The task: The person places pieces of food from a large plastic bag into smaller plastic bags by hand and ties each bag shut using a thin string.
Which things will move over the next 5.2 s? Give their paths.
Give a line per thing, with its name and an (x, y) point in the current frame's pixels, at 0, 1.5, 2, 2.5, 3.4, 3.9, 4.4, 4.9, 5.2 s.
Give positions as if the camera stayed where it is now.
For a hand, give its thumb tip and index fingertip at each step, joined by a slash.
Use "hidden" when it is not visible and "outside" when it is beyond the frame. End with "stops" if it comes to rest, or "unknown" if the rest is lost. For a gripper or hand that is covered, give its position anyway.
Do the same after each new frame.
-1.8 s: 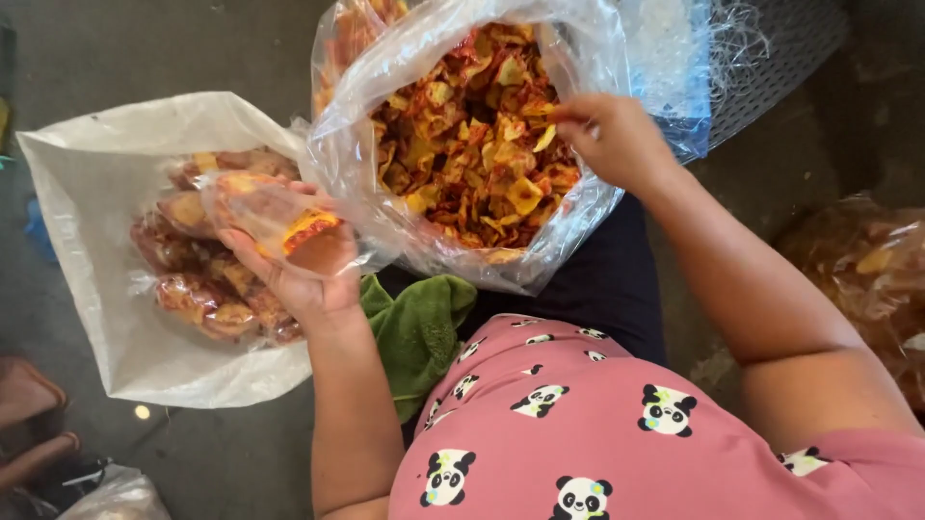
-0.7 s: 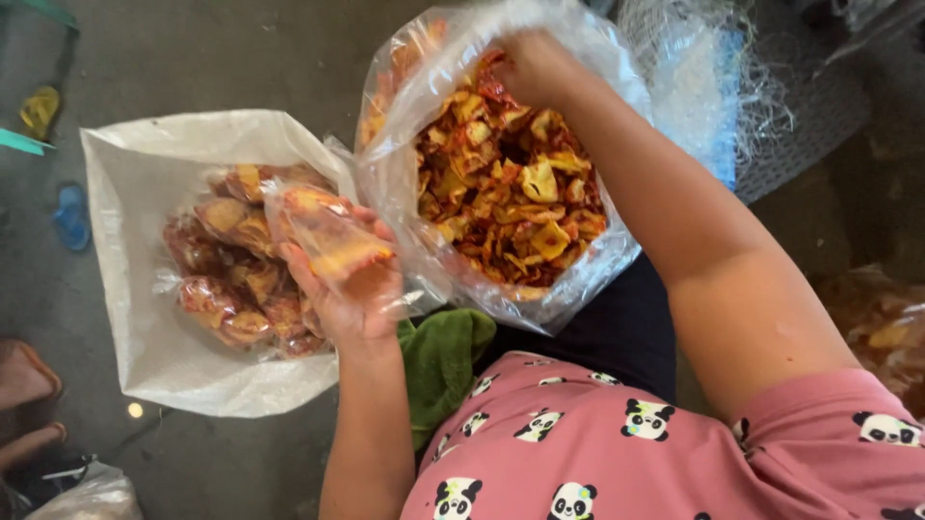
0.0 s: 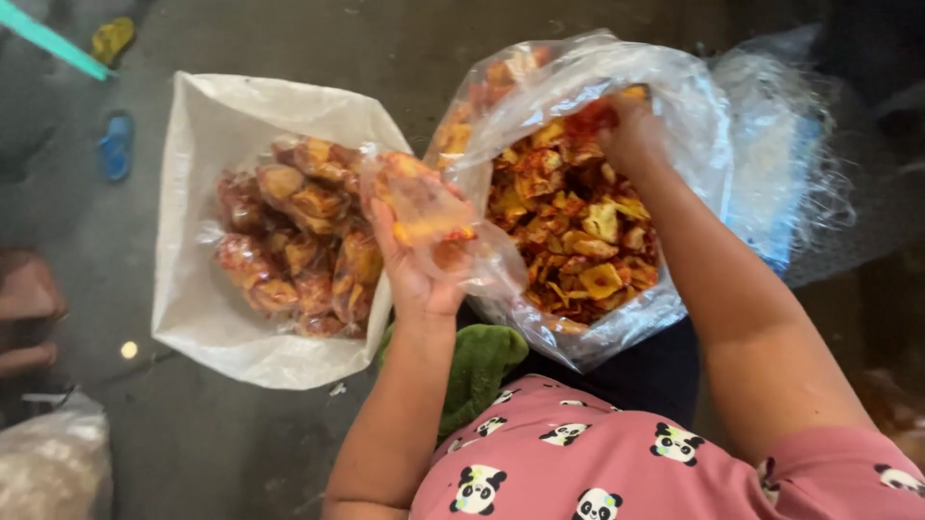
small clear plastic bag of chips: (429, 220) (499, 235) (534, 243) (545, 247) (444, 193) (449, 199) (495, 216) (550, 241) (539, 219)
yellow seasoned chip: hidden hidden hidden hidden hidden (597, 170) (643, 315) (621, 265) (549, 204)
left hand: (377, 204)/(428, 180) (456, 220)/(494, 201) (491, 234)/(529, 190) (521, 229)/(525, 205) (393, 170)/(430, 169) (399, 169)/(438, 168) (443, 199)/(470, 183) (480, 234)/(507, 180) (493, 223)/(508, 179)
right hand: (606, 132)/(598, 110) (649, 320)/(621, 307) (565, 328)/(618, 299) (609, 299)/(624, 293) (596, 142)/(597, 140) (611, 173)/(605, 143) (677, 343)/(692, 336) (673, 300)/(686, 301) (611, 272)/(633, 276)

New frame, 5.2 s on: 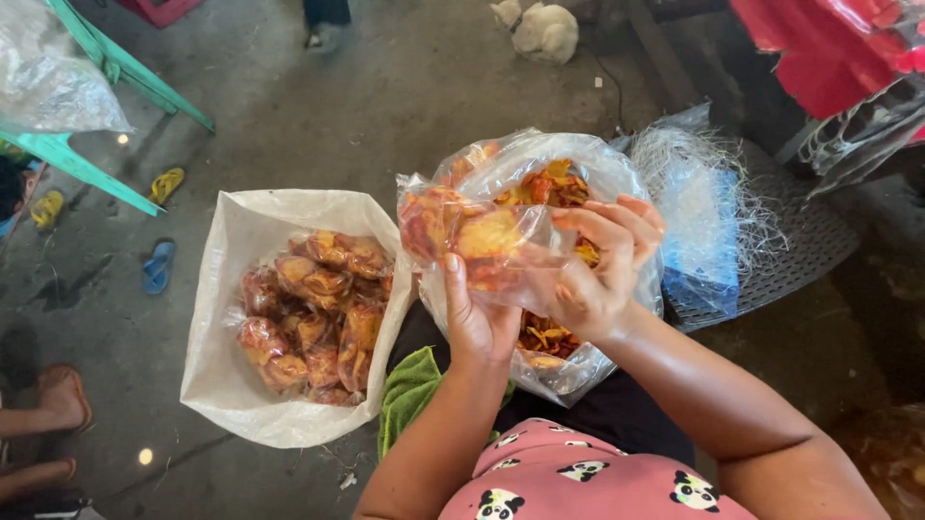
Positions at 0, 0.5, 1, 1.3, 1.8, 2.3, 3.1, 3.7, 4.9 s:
small clear plastic bag of chips: (474, 235) (481, 248) (488, 251) (468, 257) (410, 253) (400, 242) (415, 250) (448, 254) (473, 245)
yellow seasoned chip: (491, 234) (492, 247) (505, 258) (464, 245) (402, 240) (399, 238) (405, 242) (440, 239) hidden
large flat yellow chip: hidden hidden hidden hidden hidden hidden (547, 253) (520, 269) (529, 254)
left hand: (449, 249)/(460, 222) (462, 261)/(479, 232) (480, 259)/(495, 244) (441, 248)/(458, 253) (372, 242)/(401, 233) (374, 243)/(406, 221) (378, 247)/(408, 228) (418, 251)/(435, 236) (467, 261)/(463, 231)
right hand: (511, 249)/(530, 253) (536, 286)/(546, 289) (575, 289)/(562, 284) (607, 291)/(590, 294) (556, 223)/(554, 208) (503, 184)/(508, 177) (570, 254)/(547, 231) (545, 273)/(548, 269) (550, 289)/(565, 269)

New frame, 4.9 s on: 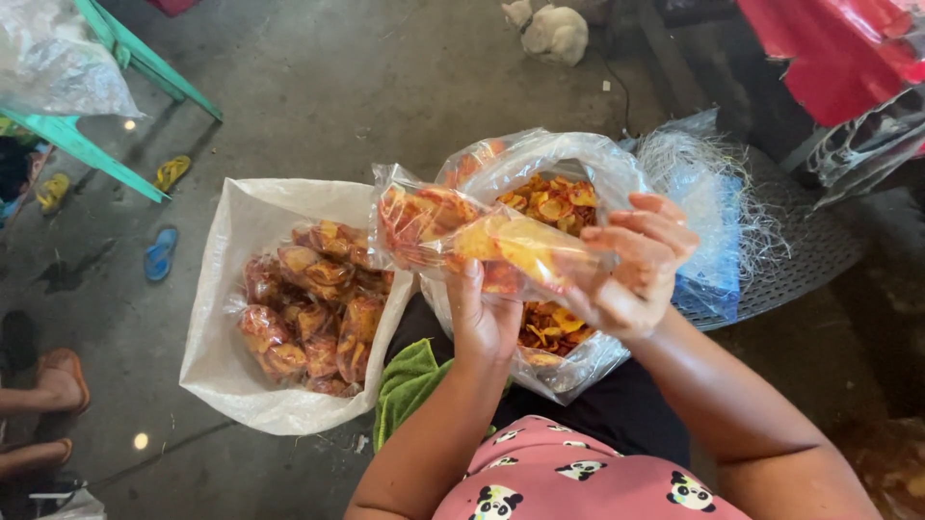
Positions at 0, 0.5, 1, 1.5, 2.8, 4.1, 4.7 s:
small clear plastic bag of chips: (477, 238) (559, 249) (599, 301) (596, 311) (589, 313) (567, 301) (553, 295)
large flat yellow chip: (532, 248) (601, 233) (605, 286) (602, 298) hidden hidden hidden
left hand: (470, 254)/(468, 226) (503, 283)/(529, 279) (619, 327)/(583, 262) (615, 329)/(584, 274) (611, 302)/(616, 303) (558, 267)/(568, 268) (552, 346)/(542, 231)
right hand: (552, 283)/(567, 263) (601, 244)/(607, 219) (619, 303)/(617, 281) (615, 305)/(618, 303) (603, 340)/(598, 324) (572, 294)/(581, 293) (566, 279)/(587, 277)

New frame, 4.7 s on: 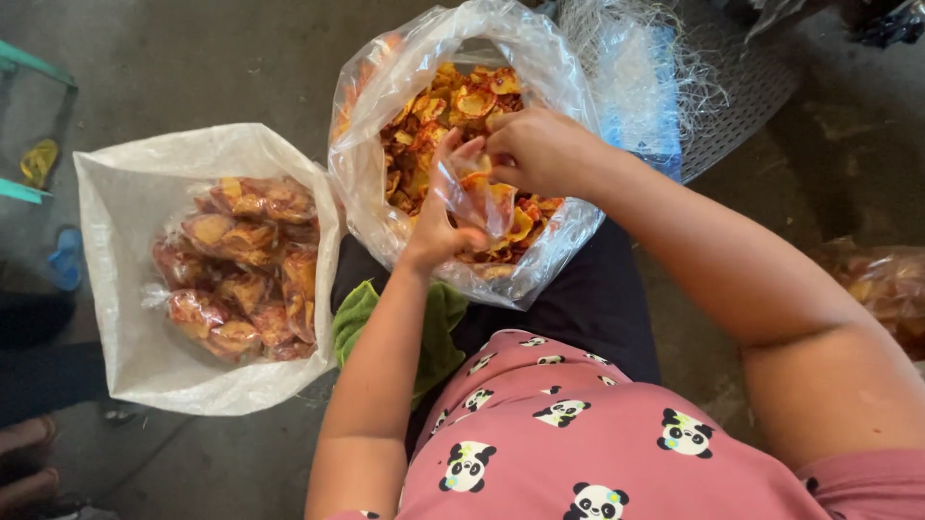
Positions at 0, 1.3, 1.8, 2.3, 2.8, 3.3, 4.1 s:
small clear plastic bag of chips: (477, 199) (428, 223) (410, 280) (412, 279) (417, 276) (396, 282) (545, 201)
left hand: (482, 255)/(450, 130) (339, 184)/(376, 178) (328, 282)/(359, 261) (331, 281)/(361, 264) (335, 283)/(360, 265) (315, 284)/(336, 268) (482, 142)/(510, 144)
right hand: (488, 179)/(510, 171) (479, 324)/(456, 317) (423, 345)/(398, 341) (427, 331)/(398, 328) (464, 333)/(457, 325) (606, 245)/(604, 244) (656, 168)/(661, 165)

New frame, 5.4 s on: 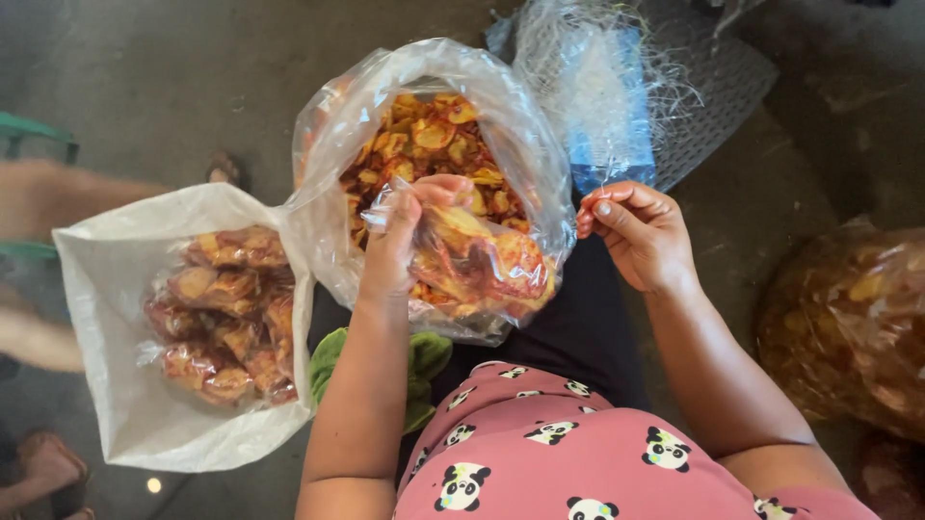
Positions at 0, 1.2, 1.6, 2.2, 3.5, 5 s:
small clear plastic bag of chips: (470, 257) (428, 268) (446, 263) (354, 280) (409, 293) (404, 268)
left hand: (408, 198)/(448, 204) (402, 272)/(416, 191) (483, 309)/(402, 227) (409, 300)/(297, 251) (455, 329)/(377, 246) (450, 315)/(366, 236)
right hand: (599, 207)/(597, 198) (617, 80)/(625, 64) (431, 263)/(426, 246) (508, 245)/(501, 237) (420, 304)/(427, 303) (519, 208)/(501, 207)

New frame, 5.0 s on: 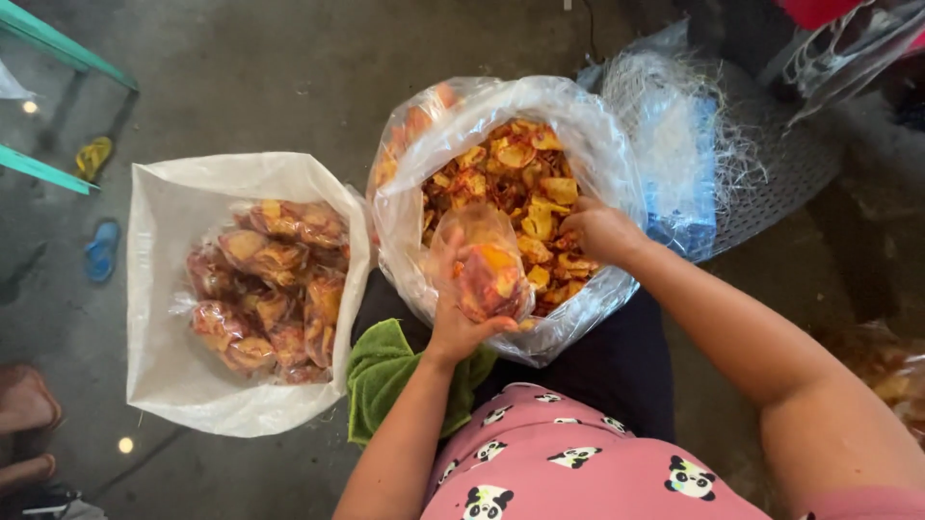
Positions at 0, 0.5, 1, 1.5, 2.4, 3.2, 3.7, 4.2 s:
small clear plastic bag of chips: (484, 270) (482, 265) (514, 282) (450, 259) (496, 263) (511, 286) (504, 276) (507, 274)
left hand: (520, 324)/(454, 232) (510, 319)/(447, 230) (543, 340)/(496, 245) (490, 309)/(418, 229) (522, 323)/(473, 233) (541, 331)/(495, 235) (537, 319)/(484, 217) (547, 287)/(502, 207)
right hand: (579, 240)/(561, 236) (577, 215)/(569, 210) (557, 265)/(511, 253) (566, 233)/(588, 249) (580, 209)/(572, 215) (535, 294)/(542, 296) (519, 285)/(516, 283) (523, 268)/(513, 273)

